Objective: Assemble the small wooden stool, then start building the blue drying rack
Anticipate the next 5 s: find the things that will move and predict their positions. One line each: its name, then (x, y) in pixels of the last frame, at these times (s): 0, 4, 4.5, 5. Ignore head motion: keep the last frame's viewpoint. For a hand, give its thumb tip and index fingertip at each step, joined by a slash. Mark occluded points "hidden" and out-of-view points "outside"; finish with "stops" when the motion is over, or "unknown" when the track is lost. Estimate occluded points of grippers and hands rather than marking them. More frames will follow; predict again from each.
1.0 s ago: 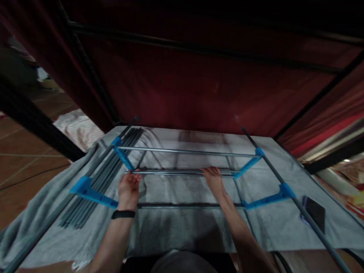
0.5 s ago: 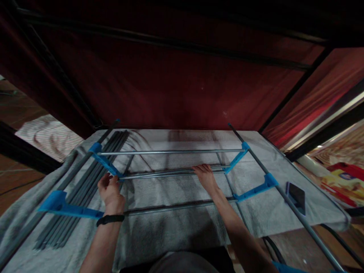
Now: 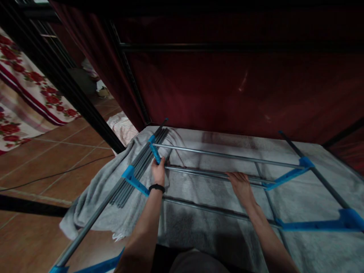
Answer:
left hand: (164, 158)/(163, 161) (151, 155)/(157, 163) stops
right hand: (229, 180)/(226, 175) (159, 162)/(161, 162) (162, 165)/(162, 165) (162, 166)/(162, 165)

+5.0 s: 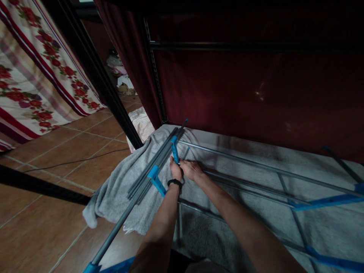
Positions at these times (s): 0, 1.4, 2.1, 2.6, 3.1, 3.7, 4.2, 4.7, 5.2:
left hand: (170, 156)/(176, 162) (170, 154)/(176, 159) (166, 137)/(177, 144) (167, 138)/(177, 145) (168, 139)/(178, 146) (170, 152)/(181, 156) (170, 152)/(179, 157) (170, 152)/(179, 158) (170, 153)/(181, 159)
right hand: (180, 166)/(179, 165) (184, 167)/(181, 162) (200, 155)/(200, 154) (200, 154)/(201, 155) (200, 157)/(197, 151) (230, 180)/(228, 175) (225, 179)/(227, 178) (225, 179)/(227, 180) (227, 181)/(228, 178)

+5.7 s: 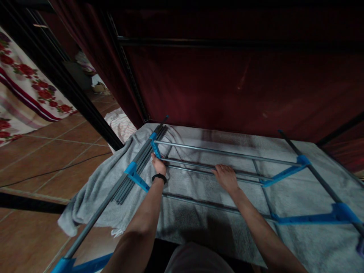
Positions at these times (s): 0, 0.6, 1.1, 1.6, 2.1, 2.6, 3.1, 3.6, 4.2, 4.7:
right hand: (213, 171)/(216, 172) (213, 170)/(217, 171) (213, 170)/(216, 169) (219, 171)/(218, 170) (244, 174)/(244, 174) (253, 176)/(253, 175) (253, 175)/(255, 176) (254, 175)/(255, 176) (254, 177)/(254, 175) (254, 178)/(252, 173)

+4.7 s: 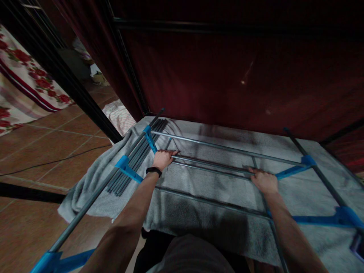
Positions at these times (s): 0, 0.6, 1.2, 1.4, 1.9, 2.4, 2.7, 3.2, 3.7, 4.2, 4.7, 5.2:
left hand: (176, 154)/(172, 156) (176, 154)/(172, 156) (174, 158)/(177, 154) (168, 163)/(170, 157) (157, 161)/(155, 153) (162, 162)/(159, 161) (163, 162)/(159, 162) (164, 161)/(160, 161) (157, 158)/(154, 151) (153, 135)/(153, 133) stops
right hand: (254, 175)/(252, 170) (251, 174)/(249, 171) (251, 177)/(247, 169) (251, 178)/(247, 168) (234, 173)/(226, 168) (244, 183)/(239, 178) (248, 181)/(246, 177) (244, 180)/(245, 177) (245, 182)/(243, 177) (226, 154)/(226, 144) (219, 152)/(221, 151) (219, 152)/(221, 150)

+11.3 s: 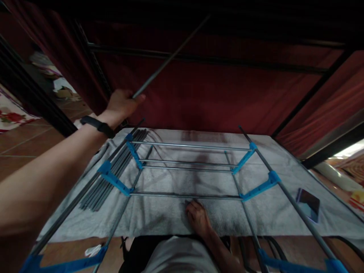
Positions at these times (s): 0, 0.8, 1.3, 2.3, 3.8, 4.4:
grey metal rod: (166, 63) (197, 171) (186, 180) (183, 193) (193, 189) (190, 188)
left hand: (145, 94)/(133, 103) (169, 176)/(170, 175) (167, 183)/(167, 184) (168, 198)/(172, 197) (171, 195)/(175, 193) (175, 193)/(177, 190)
right hand: (190, 211)/(186, 214) (205, 199)/(202, 200) (226, 180)/(225, 178) (227, 183)/(228, 180) stops

